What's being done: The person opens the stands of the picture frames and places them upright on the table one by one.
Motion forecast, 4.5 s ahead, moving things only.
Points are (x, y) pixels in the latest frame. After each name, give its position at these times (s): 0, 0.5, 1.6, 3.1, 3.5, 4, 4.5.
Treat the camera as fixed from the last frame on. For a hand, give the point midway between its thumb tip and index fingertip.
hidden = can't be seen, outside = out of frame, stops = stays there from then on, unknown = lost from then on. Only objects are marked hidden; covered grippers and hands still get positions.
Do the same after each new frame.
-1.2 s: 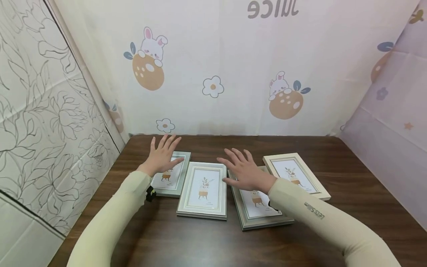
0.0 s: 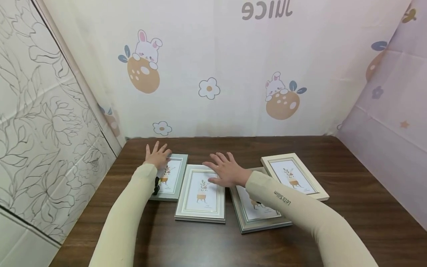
pale blue-green picture frame: (165, 177) (163, 172) (157, 169) (205, 171) (203, 163) (209, 164) (218, 169)
left hand: (176, 156) (173, 147) (166, 138) (219, 144) (219, 144) (215, 142) (213, 151)
right hand: (212, 172) (220, 161) (236, 156) (257, 155) (258, 154) stops

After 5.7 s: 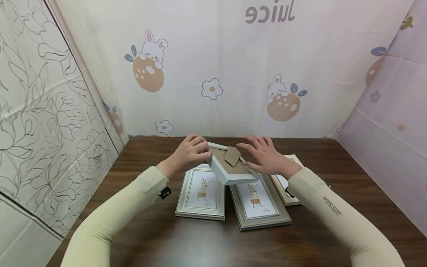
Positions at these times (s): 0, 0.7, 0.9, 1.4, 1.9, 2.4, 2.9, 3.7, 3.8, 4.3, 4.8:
pale blue-green picture frame: (229, 162) (230, 165) (230, 164) (228, 164) (227, 165) (229, 166) (229, 167) (227, 165) (226, 165) (222, 159) (218, 155)
left hand: (217, 158) (217, 159) (216, 159) (217, 160) (218, 161) (220, 161) (221, 162) (220, 161) (219, 161) (215, 155) (213, 149)
right hand: (249, 155) (242, 153) (242, 153) (244, 150) (248, 146) (250, 146) (247, 149) (251, 147) (253, 147) (262, 148) (265, 151)

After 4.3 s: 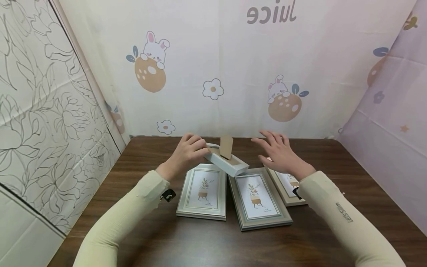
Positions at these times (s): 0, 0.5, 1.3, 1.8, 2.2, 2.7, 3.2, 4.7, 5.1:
pale blue-green picture frame: (223, 159) (219, 154) (219, 151) (217, 147) (213, 140) stops
left hand: (216, 155) (213, 148) (219, 141) (218, 136) (217, 123) (218, 117) (218, 119) stops
right hand: (263, 148) (266, 151) (250, 158) (248, 152) (243, 144) (241, 140) (239, 141) stops

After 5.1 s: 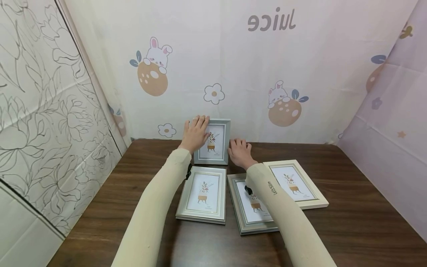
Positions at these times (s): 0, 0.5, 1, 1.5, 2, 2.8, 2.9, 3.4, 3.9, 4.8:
white picture frame: (203, 194) (203, 194) (203, 194) (203, 194) (203, 194) (204, 190) (204, 188) (202, 186) (202, 188) (203, 179)
left hand: (216, 124) (218, 126) (223, 146) (224, 164) (220, 172) (218, 168) (217, 165) (216, 159) (216, 159) (219, 151)
right hand: (236, 144) (237, 144) (242, 147) (243, 156) (244, 161) (246, 160) unknown

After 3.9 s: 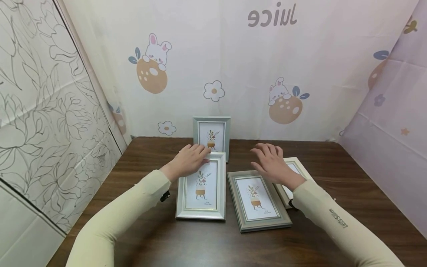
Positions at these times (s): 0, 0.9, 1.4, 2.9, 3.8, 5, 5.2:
white picture frame: (202, 185) (203, 177) (203, 170) (230, 164) (233, 167) stops
left hand: (215, 157) (219, 149) (221, 146) (225, 170) (223, 173) unknown
right hand: (259, 157) (262, 156) (264, 155) (277, 152) (265, 152) (247, 149) (247, 148)

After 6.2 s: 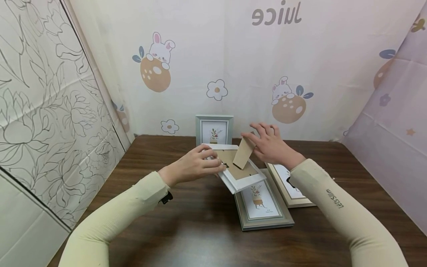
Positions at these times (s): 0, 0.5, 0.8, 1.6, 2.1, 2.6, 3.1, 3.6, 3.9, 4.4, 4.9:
white picture frame: (236, 167) (235, 167) (235, 167) (230, 164) (226, 158) (218, 151) (212, 155) (210, 158) (210, 159) (209, 160) (193, 160)
left hand: (227, 172) (228, 172) (228, 171) (227, 168) (227, 156) (225, 141) (225, 136) (223, 134) (223, 134) (221, 134) (205, 135)
right hand: (256, 141) (255, 142) (257, 141) (280, 144) (282, 148) (278, 152) (272, 159) (265, 162) (254, 164) (239, 165) (222, 166)

